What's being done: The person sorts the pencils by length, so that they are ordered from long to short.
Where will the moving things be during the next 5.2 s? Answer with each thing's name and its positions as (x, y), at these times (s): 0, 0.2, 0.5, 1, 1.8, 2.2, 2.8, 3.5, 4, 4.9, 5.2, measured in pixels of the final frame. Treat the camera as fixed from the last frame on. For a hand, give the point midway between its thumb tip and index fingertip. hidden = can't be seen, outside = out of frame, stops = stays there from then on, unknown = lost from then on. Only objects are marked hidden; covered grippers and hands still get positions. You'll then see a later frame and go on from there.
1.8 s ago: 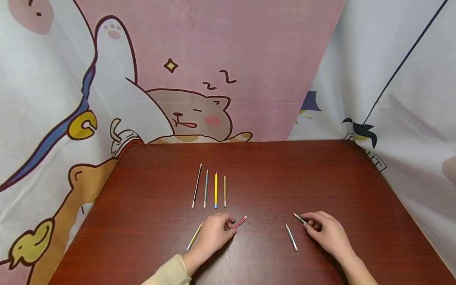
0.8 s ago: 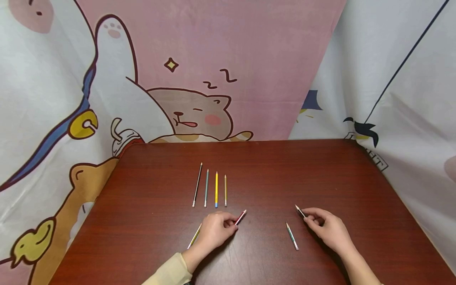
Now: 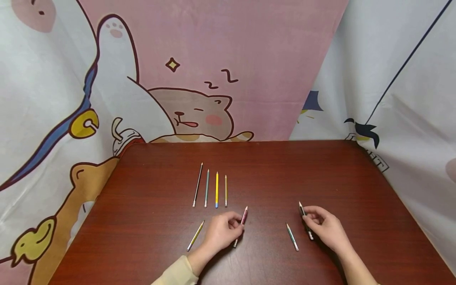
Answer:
red pencil: (241, 226) (243, 225) (242, 218) (240, 204) (237, 194) stops
short black pencil: (306, 220) (301, 218) (291, 214) (276, 211) (270, 205) (267, 202) (264, 200) (255, 195) (250, 195) stops
left hand: (247, 225) (249, 223) (248, 216) (245, 202) (241, 192) (241, 192) (241, 192) (241, 190) (241, 192) (236, 205) (233, 206)
right hand: (309, 214) (304, 213) (294, 209) (280, 206) (274, 200) (271, 197) (267, 195) (259, 190) (255, 190) stops

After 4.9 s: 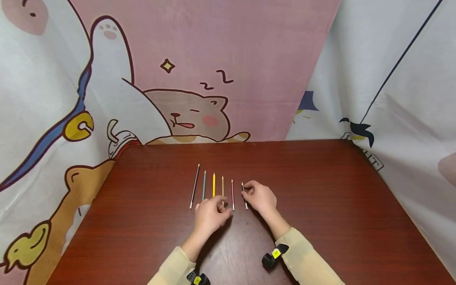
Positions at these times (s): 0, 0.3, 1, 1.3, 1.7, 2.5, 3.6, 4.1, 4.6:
left hand: (233, 206) (229, 207) (215, 210) (206, 212) (199, 214) (194, 219) (202, 231) stops
right hand: (249, 191) (248, 191) (252, 191) (258, 194) (267, 197) (286, 209) (292, 228) stops

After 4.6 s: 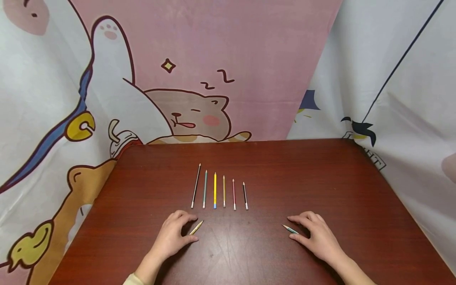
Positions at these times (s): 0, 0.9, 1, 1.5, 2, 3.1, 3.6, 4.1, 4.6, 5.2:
short yellow pencil: (193, 231) (191, 227) (191, 227) (192, 226) (191, 226) (201, 221) (212, 215) (225, 209) (236, 205) (248, 200)
short teal pencil: (294, 232) (298, 228) (297, 228) (297, 227) (297, 225) (294, 219) (287, 216) (283, 214) (279, 210) (278, 209)
left hand: (201, 230) (199, 228) (199, 228) (198, 227) (197, 226) (207, 220) (218, 213) (230, 207) (241, 203) (253, 197)
right hand: (295, 229) (297, 228) (298, 228) (297, 225) (298, 224) (296, 218) (290, 214) (287, 211) (283, 208) (282, 207)

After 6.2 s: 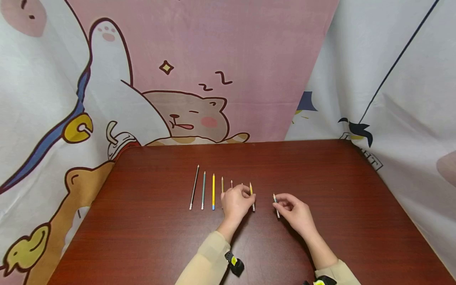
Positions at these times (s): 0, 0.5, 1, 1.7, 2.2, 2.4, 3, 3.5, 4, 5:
short teal pencil: (276, 206) (276, 204) (274, 202) (270, 199) (268, 197) (267, 197) stops
left hand: (257, 194) (259, 193) (259, 194) (258, 193) (257, 200) (257, 203) (249, 213) (243, 214) (235, 211) (215, 211)
right hand: (281, 203) (280, 201) (278, 199) (274, 196) (272, 194) (271, 194) (268, 194) (268, 194) (267, 194) (279, 198)

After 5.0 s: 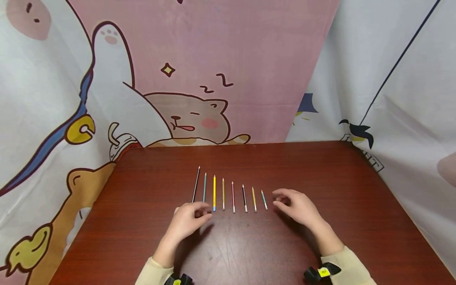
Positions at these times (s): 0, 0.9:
left hand: (215, 212) (170, 211)
right hand: (279, 200) (315, 205)

